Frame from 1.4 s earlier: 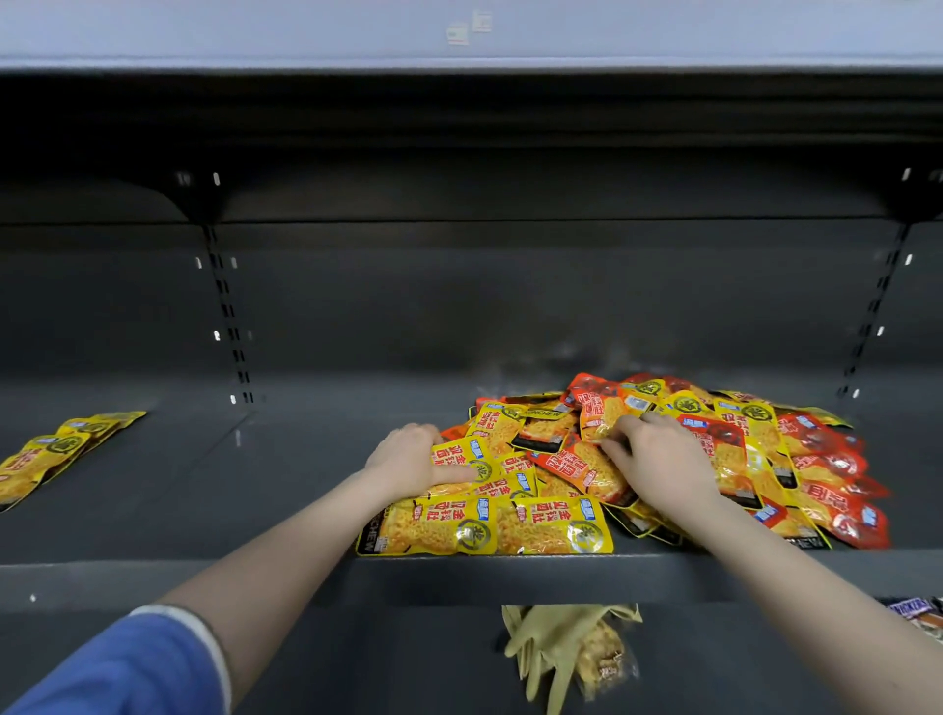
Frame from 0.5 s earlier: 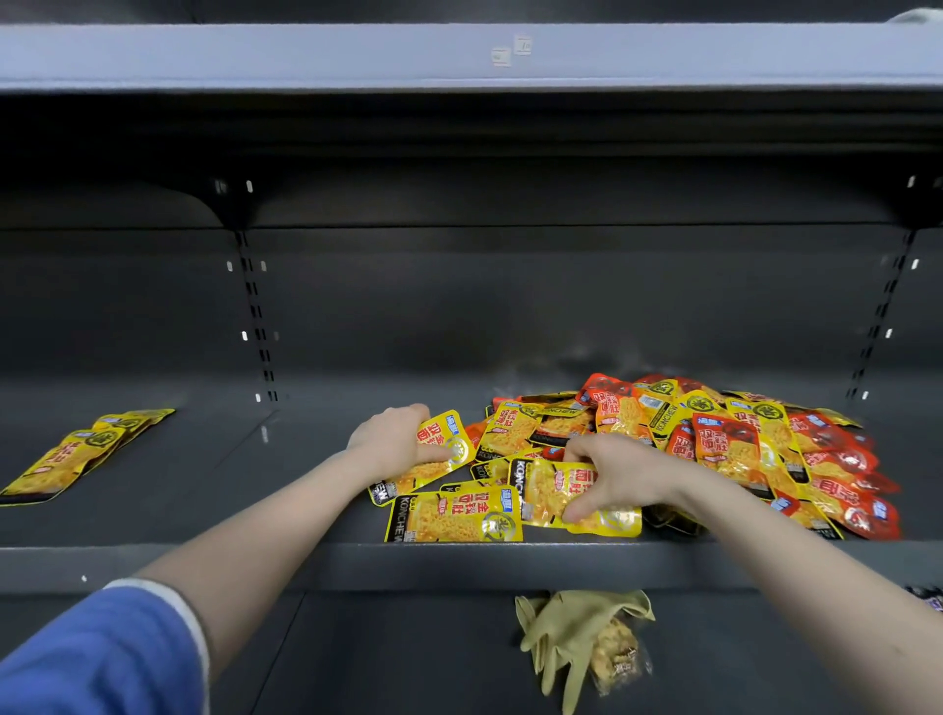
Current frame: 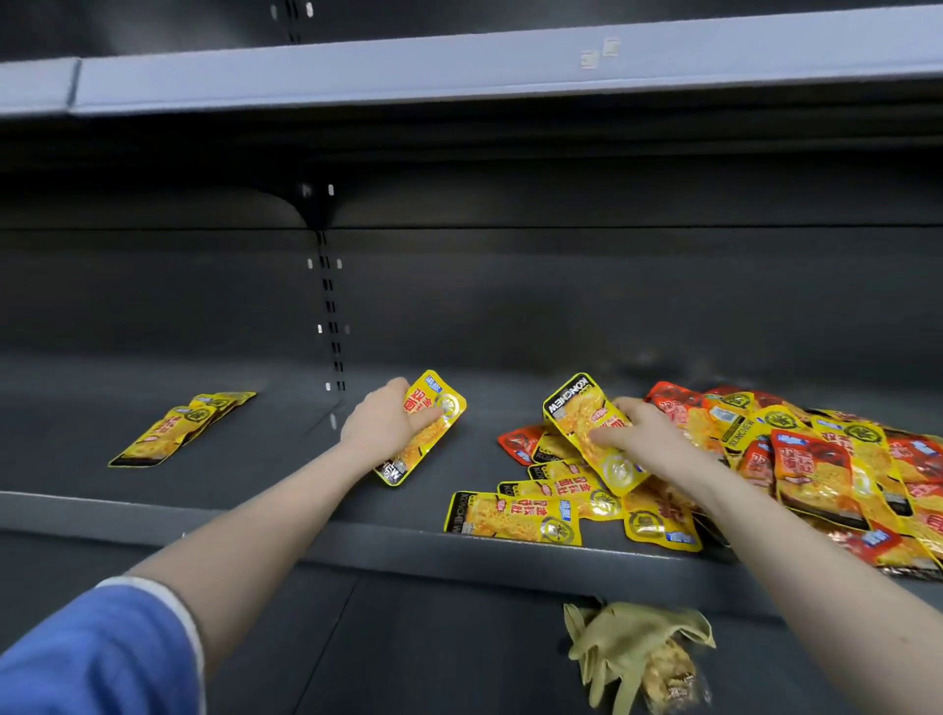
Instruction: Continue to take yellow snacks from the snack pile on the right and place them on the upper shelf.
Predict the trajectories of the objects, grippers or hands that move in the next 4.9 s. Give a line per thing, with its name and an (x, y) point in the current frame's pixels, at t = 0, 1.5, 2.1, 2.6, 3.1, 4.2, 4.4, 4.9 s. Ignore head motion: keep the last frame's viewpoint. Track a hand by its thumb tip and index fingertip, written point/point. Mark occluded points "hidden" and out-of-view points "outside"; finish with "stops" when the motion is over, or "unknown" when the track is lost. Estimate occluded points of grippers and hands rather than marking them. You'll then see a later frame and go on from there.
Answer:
yellow snack packet: (420, 427) (69, 406) (60, 408) (82, 411) (99, 427) (142, 465) (139, 462) (151, 446)
yellow snack packet: (597, 432) (173, 408) (129, 446) (157, 450) (162, 426) stops
left hand: (441, 403)/(404, 410) (98, 384)/(68, 394) (85, 384)/(53, 397) (91, 388)/(92, 405) (111, 408)/(97, 415) (148, 435)/(132, 439) (140, 424)/(126, 434) (153, 396)/(150, 399)
right hand: (586, 436)/(593, 432) (183, 403)/(196, 382) (146, 426)/(148, 415) (167, 434)/(188, 419) (231, 410)/(254, 409) (294, 421)/(306, 423) (294, 429)/(307, 430) (336, 442)/(357, 442)

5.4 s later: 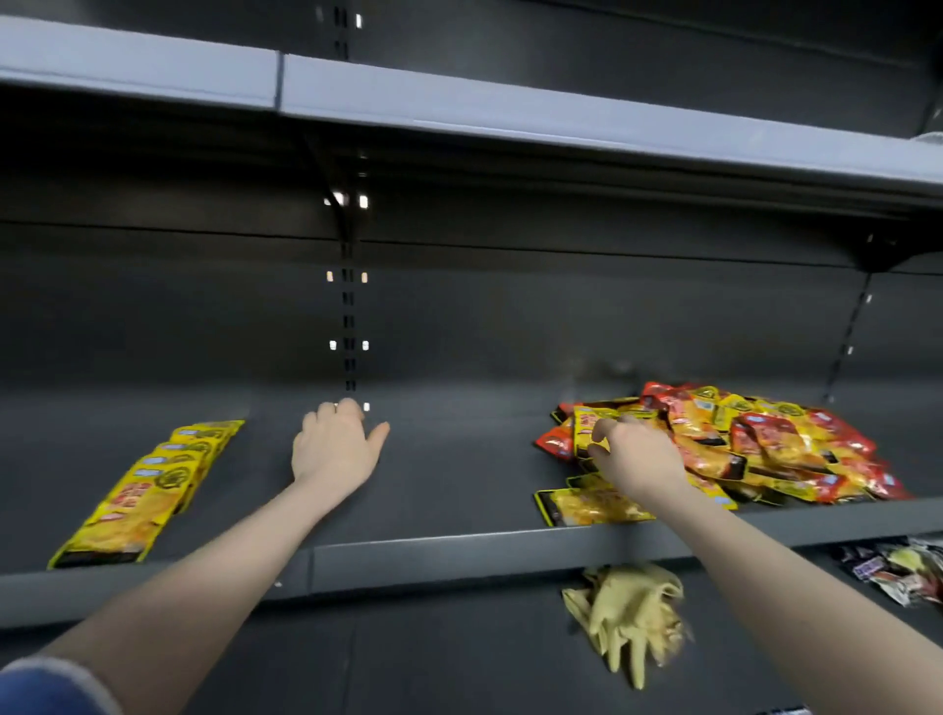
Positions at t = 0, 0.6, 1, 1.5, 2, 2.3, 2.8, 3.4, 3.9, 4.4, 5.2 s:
yellow snack packet: (592, 506) (592, 506) (592, 506) (590, 509) (578, 497) (542, 487) (501, 476) (435, 446) (231, 397) (144, 403) (124, 427)
yellow snack packet: (621, 478) (621, 478) (621, 478) (621, 478) (621, 478) (619, 475) (613, 476) (571, 448) (362, 425) (283, 420) (265, 445)
left hand: (386, 418)/(358, 414) (590, 417)/(555, 411) (607, 437)/(561, 441) (626, 502)/(582, 491) (613, 498)/(573, 483) (572, 480)/(547, 472) (524, 461)/(498, 463) (449, 421)/(427, 436) (249, 374)/(225, 389) (165, 378)/(148, 393) (135, 400)/(128, 418)
right hand: (591, 433)/(599, 424) (754, 436)/(758, 433) (742, 438)/(748, 439) (716, 438)/(719, 433) (693, 440)/(695, 434) (639, 468)/(636, 448) (611, 494)/(616, 451) (577, 471)/(580, 443) (371, 446)/(377, 421) (295, 409)/(307, 404) (271, 434)/(274, 419)

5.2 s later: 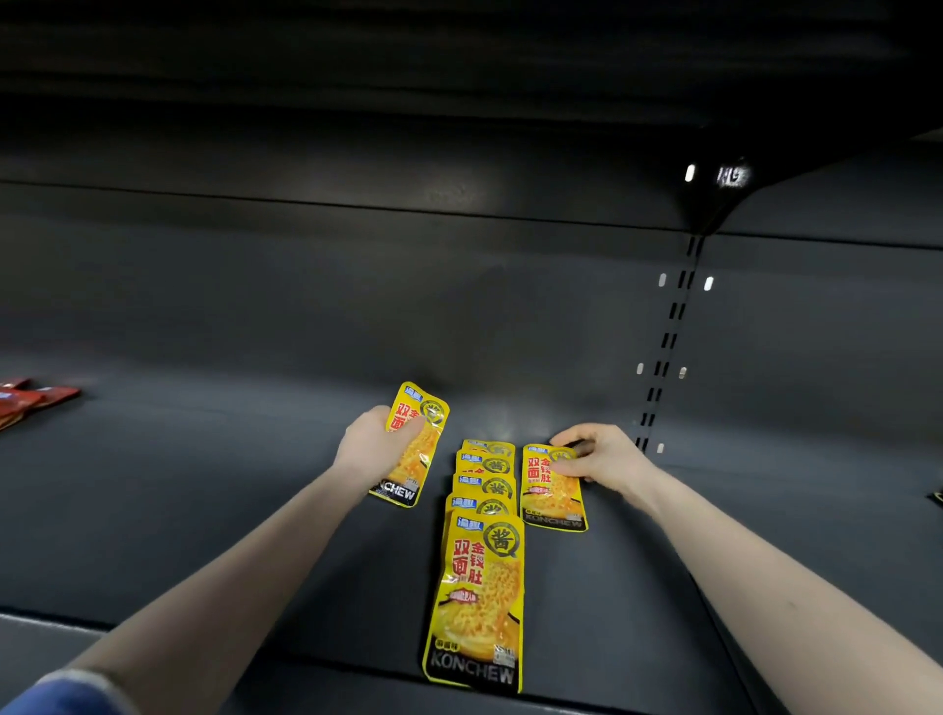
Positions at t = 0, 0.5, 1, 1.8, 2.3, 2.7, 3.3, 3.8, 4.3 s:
yellow snack packet: (410, 444) (471, 434) (579, 496) (558, 510) (559, 509) (561, 513) (567, 510) (580, 513) (580, 513)
yellow snack packet: (553, 486) (550, 458) stops
left hand: (420, 414)/(408, 431) (470, 409)/(464, 412) (570, 464)/(540, 453) (560, 480)/(512, 458) (561, 473)/(514, 462) (579, 483)/(516, 469) (578, 486)/(510, 462) (596, 469)/(543, 449) (756, 511)/(692, 475)
right hand: (551, 470)/(549, 448) (577, 455)/(582, 447) (720, 477)/(722, 475) (713, 484)/(716, 482) (711, 491)/(708, 483) (711, 486)/(705, 481) (713, 484)/(706, 482) (738, 489)/(731, 483) (941, 544)/(934, 533)

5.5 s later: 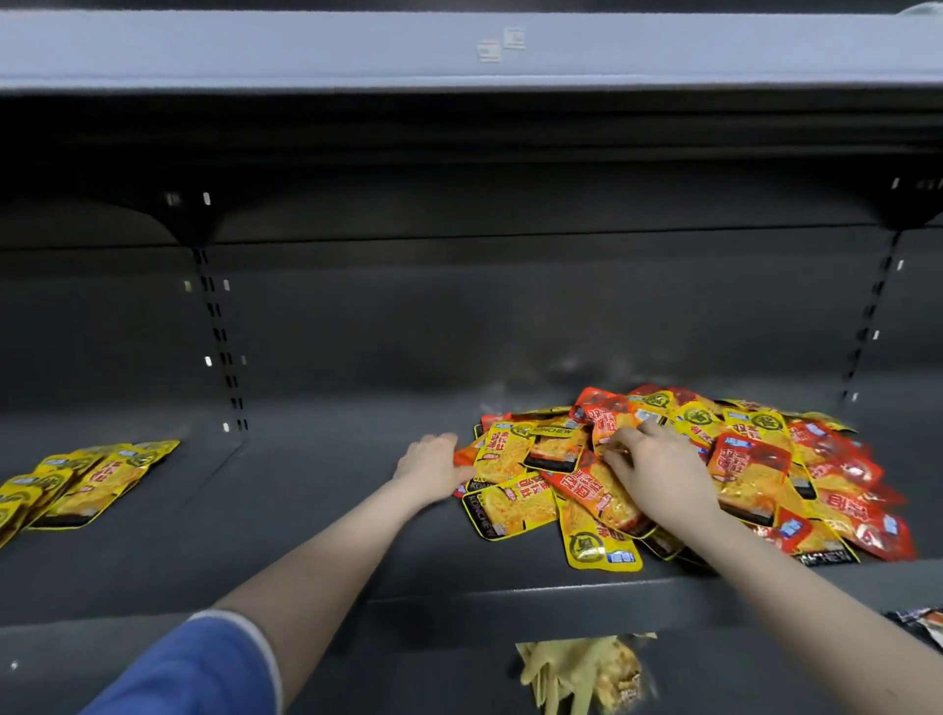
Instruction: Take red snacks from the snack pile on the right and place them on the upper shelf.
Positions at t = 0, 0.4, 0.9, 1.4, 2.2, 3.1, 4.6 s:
red snack packet: (466, 464) (450, 463) (421, 485) (401, 473) (396, 470) (161, 484) outside
red snack packet: (556, 448) (556, 448) (553, 447) (570, 453) (573, 480) (345, 461) outside
left hand: (472, 467)/(452, 459) (440, 467)/(440, 455) (436, 483)/(420, 474) (417, 475)/(408, 465) (412, 472)/(408, 462) (176, 482)/(166, 472) outside
right hand: (605, 444)/(615, 442) (586, 435)/(595, 432) (529, 451)/(574, 437) (566, 465)/(580, 440) (550, 480)/(579, 458) (331, 465)/(345, 443) outside

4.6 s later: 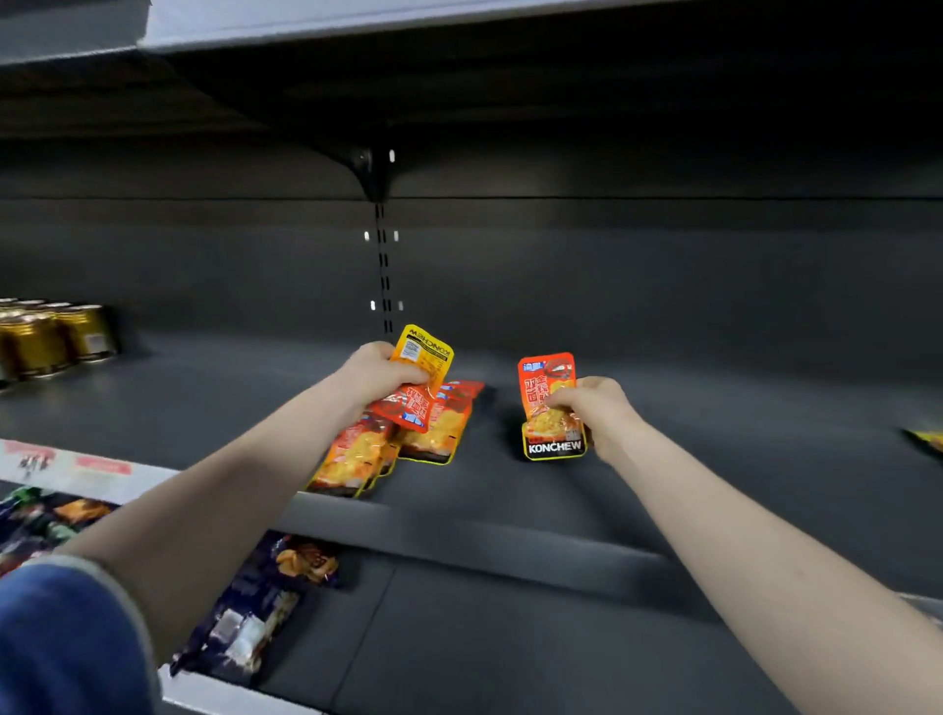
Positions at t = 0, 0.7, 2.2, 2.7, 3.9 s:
red snack packet: (413, 377) (343, 367) (408, 361) (417, 437) (422, 453)
red snack packet: (551, 405) (414, 433) (404, 426) hidden hidden
left hand: (426, 380)/(417, 371) (353, 368)/(351, 361) (402, 381)/(400, 362) (385, 423)/(424, 426) (430, 472)/(466, 437)
right hand: (541, 404)/(553, 396) (433, 436)/(456, 431) (577, 409)/(586, 431) (590, 416)/(596, 439) (587, 420)/(596, 434)

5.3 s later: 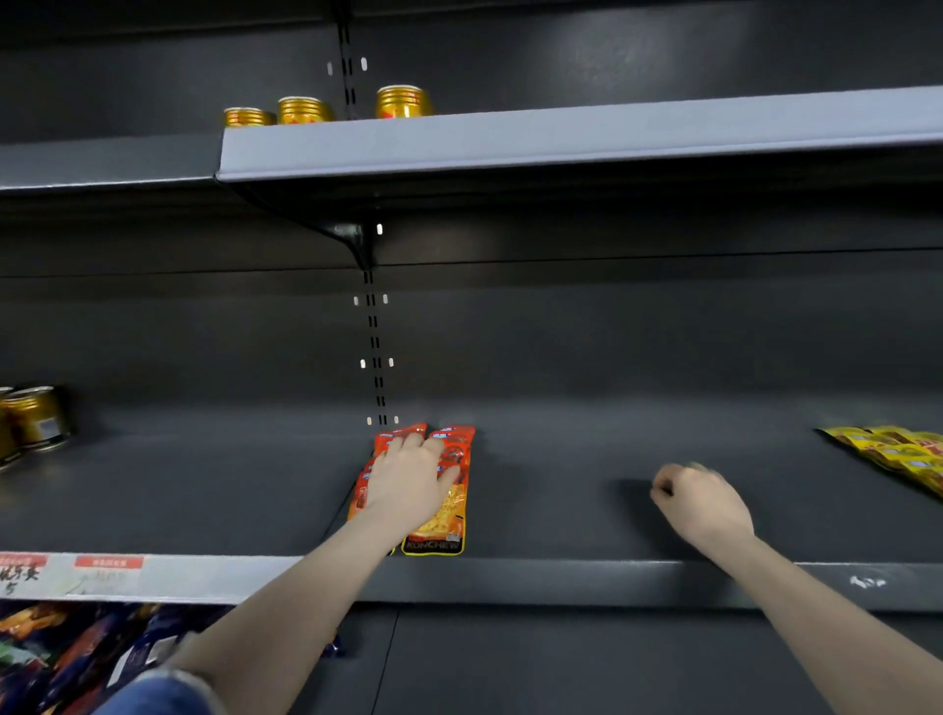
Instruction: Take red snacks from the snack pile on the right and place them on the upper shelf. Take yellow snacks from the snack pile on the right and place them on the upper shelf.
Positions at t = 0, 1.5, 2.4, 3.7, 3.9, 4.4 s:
left hand: (457, 459)/(441, 442) outside outside outside outside outside
right hand: (658, 481)/(657, 485) outside outside outside outside outside

